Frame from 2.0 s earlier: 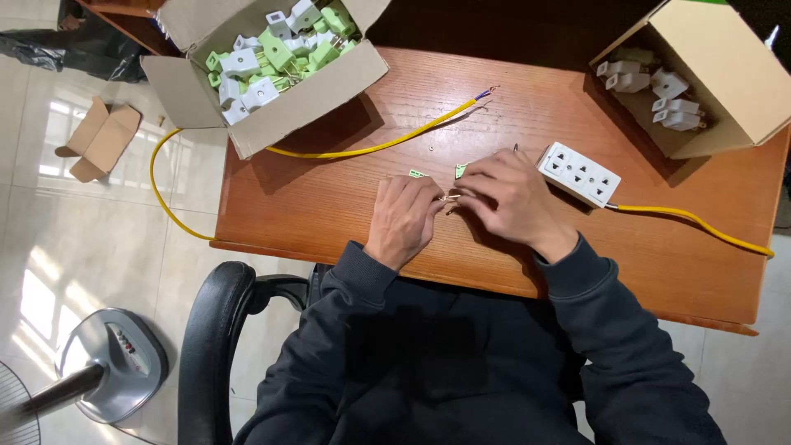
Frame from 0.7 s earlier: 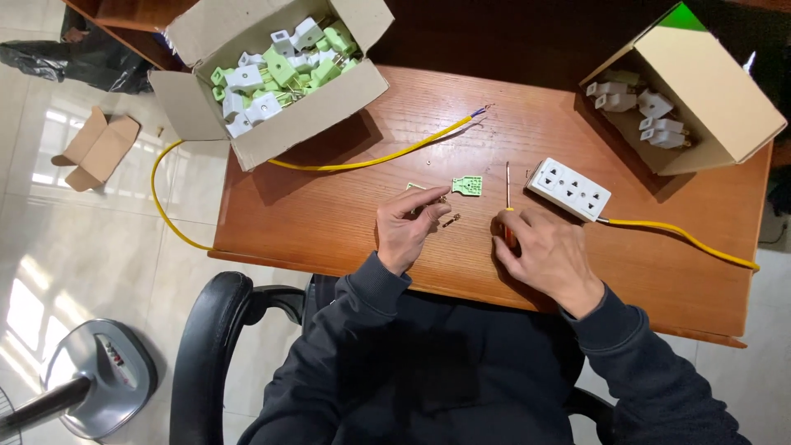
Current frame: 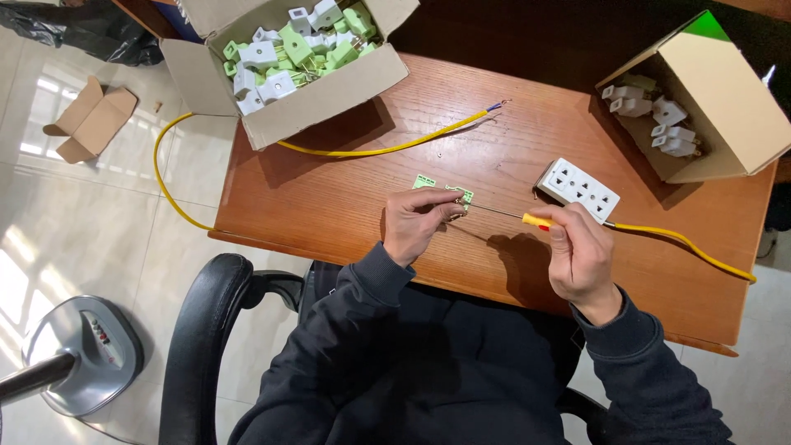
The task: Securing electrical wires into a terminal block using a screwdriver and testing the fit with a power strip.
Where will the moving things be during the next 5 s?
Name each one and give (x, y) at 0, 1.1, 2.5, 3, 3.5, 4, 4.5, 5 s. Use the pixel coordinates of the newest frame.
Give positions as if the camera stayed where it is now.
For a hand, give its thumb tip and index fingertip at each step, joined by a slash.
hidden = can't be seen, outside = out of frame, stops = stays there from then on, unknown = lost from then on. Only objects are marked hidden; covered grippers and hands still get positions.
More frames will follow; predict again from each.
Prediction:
green plug shell half: (424, 182) (424, 182) (424, 182) (424, 182) (424, 182) (424, 182) (406, 174) (406, 174)
green plug shell half: (461, 195) (461, 195) (461, 195) (461, 195) (461, 195) (461, 195) (470, 190) (482, 201)
left hand: (466, 208)/(464, 194) (471, 218)/(470, 205) (470, 220)/(471, 209) (471, 220)/(471, 208) (470, 219)/(469, 209) (451, 217)/(458, 212) (466, 214)/(463, 206) (467, 207)/(462, 207)
right hand: (559, 220)/(531, 212) (553, 214)/(538, 198) (552, 210)/(539, 195) (550, 211)/(545, 183) (549, 218)/(537, 194) (559, 205)/(546, 191) (545, 211)/(536, 197) (556, 204)/(544, 190)

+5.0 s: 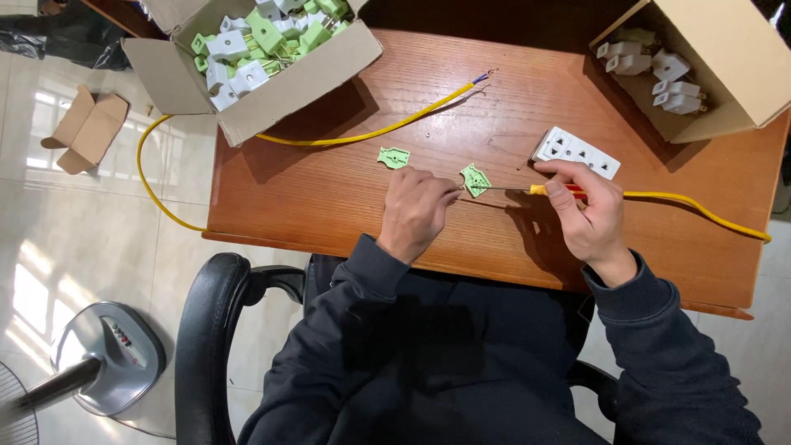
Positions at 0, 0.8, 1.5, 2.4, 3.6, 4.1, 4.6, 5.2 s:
yellow and red screwdriver: (534, 189) (524, 192) (522, 198) (521, 201) (523, 199) (523, 192) stops
left hand: (459, 188)/(454, 188) (460, 191)/(457, 181) (463, 200)/(455, 190) (464, 205)/(460, 193) stops
right hand: (550, 177)/(537, 164) (539, 185)/(522, 182) (534, 191)/(516, 188) (537, 190)/(519, 183) (549, 185)/(523, 181) (537, 198)/(531, 162) (540, 191)/(529, 167) (541, 189)/(526, 170)

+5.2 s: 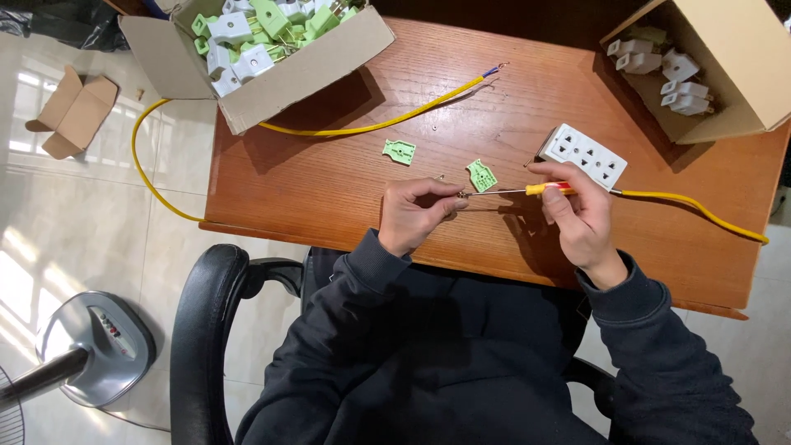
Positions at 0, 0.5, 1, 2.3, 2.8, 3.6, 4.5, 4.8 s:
yellow and red screwdriver: (530, 189) (501, 204) hidden (497, 195) stops
yellow electrical cable: (344, 131) (344, 131) (344, 131) (334, 147) (341, 138) stops
brass plug pin: (462, 194) (443, 172) (491, 198) (509, 124) (492, 132) stops
left hand: (471, 202)/(468, 186) (451, 179)/(442, 165) (501, 200)/(493, 188) (470, 131)/(473, 129) (473, 127)/(470, 127) (468, 128)/(470, 128) (480, 138)/(479, 134) (480, 140)/(485, 131)
right hand: (549, 186)/(535, 167) (504, 209)/(502, 199) (493, 205)/(486, 203) (520, 122)/(513, 125) (500, 133)/(496, 132) (496, 136)/(490, 135) stops

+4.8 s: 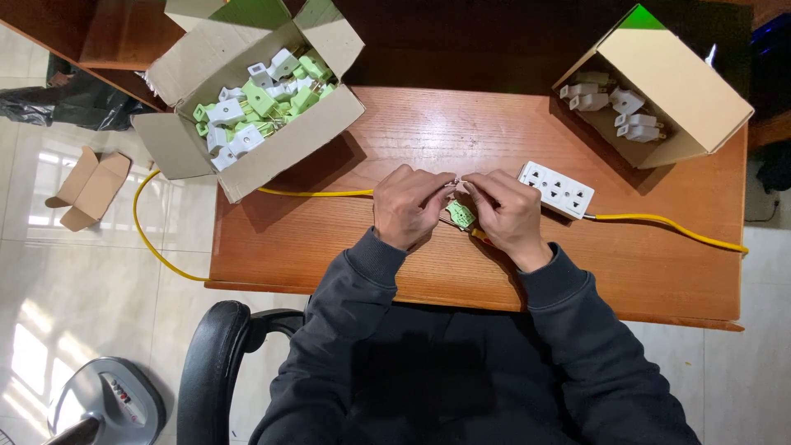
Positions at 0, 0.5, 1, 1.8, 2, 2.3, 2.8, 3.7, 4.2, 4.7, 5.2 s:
yellow and red screwdriver: (477, 234) (477, 234) (477, 234) (478, 234) (490, 227) (511, 195) (495, 193) (484, 188) (479, 178) stops
brass plug pin: (459, 180) (458, 182) (458, 183) (458, 181) (457, 180) (457, 181) (452, 183) (450, 182) (443, 179) (440, 177) (437, 175)
left hand: (453, 186)/(456, 178) (453, 187)/(451, 183) (453, 189)/(455, 182) (448, 187)/(448, 185) (447, 186)/(447, 184) (449, 187)/(448, 184) (449, 187)/(447, 185) (438, 188)/(444, 183) (431, 188)/(440, 181) (436, 182)/(437, 178) (434, 178)/(430, 175)
right hand: (467, 180)/(461, 179) (466, 180)/(461, 180) (465, 182)/(462, 182) (479, 254)/(486, 223) (498, 235)/(498, 223) (521, 206)/(518, 194) (502, 202)/(499, 191) (475, 194)/(489, 178) (464, 194)/(497, 154) (472, 189)/(490, 159) (469, 193)/(494, 160)

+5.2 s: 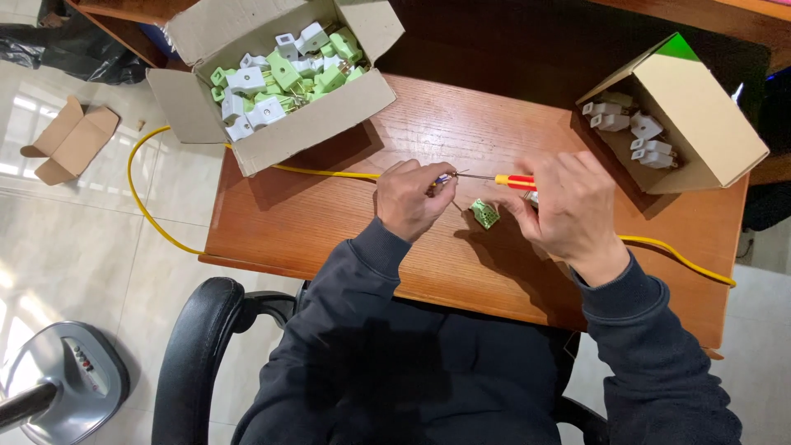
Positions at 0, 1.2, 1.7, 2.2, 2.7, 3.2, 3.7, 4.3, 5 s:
yellow and red screwdriver: (501, 179) (499, 178) (498, 182) (507, 176) (507, 177) (506, 181) (536, 178) (483, 195) (496, 190)
left hand: (454, 177)/(450, 174) (451, 173)/(448, 171) (452, 173)/(447, 172) (454, 176)/(452, 176) (452, 176)/(451, 173) (451, 174)/(452, 171) (455, 174)/(455, 155) (458, 174)/(465, 166) (456, 183)/(461, 183)
right hand: (494, 197)/(522, 168) (501, 187)/(530, 177) (493, 193)/(514, 169) (508, 187)/(524, 171) (506, 186)/(518, 172) (504, 195)/(530, 179) (523, 179)/(533, 174) (472, 182)/(470, 173) (480, 166)/(479, 164)

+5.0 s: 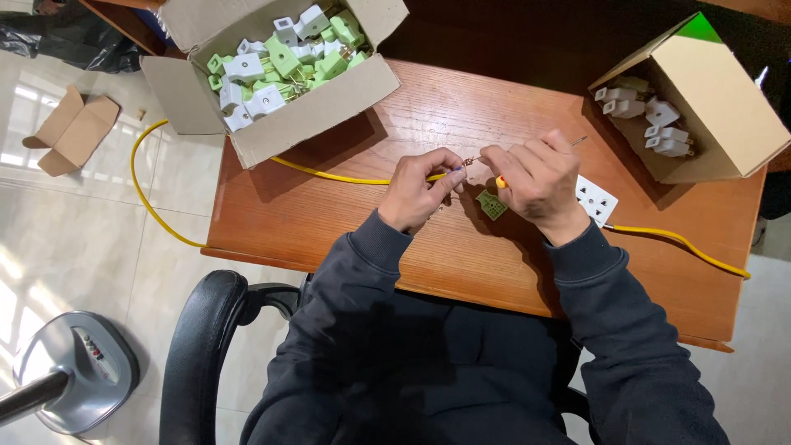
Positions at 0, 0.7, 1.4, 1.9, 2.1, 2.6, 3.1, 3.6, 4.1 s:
yellow and red screwdriver: (504, 180) (498, 189) (498, 181) (499, 185) (496, 191) (467, 218) (447, 214) (522, 176) (528, 168)
brass plug pin: (432, 212) (432, 212) (432, 212) (432, 212) (432, 212) (432, 212) (431, 216) (482, 176) (476, 174)
brass plug pin: (470, 161) (463, 151) (474, 151) (471, 152) (474, 153) (462, 139) (458, 137) (473, 148) (477, 155)
left hand: (463, 173)/(468, 173) (462, 167)/(462, 162) (464, 166)/(467, 165) (463, 163)/(460, 168) (463, 164)/(460, 168) (451, 154)/(449, 158) (449, 152)/(447, 156) (461, 162)/(461, 164) (468, 171)/(470, 169)
right hand: (488, 156)/(487, 154) (465, 174)/(472, 162) (476, 167)/(480, 172) (474, 169)/(476, 152) (476, 165)/(476, 168) (452, 211)/(448, 198) (449, 209)/(450, 208) (488, 177)/(483, 169) (485, 175)/(483, 162)

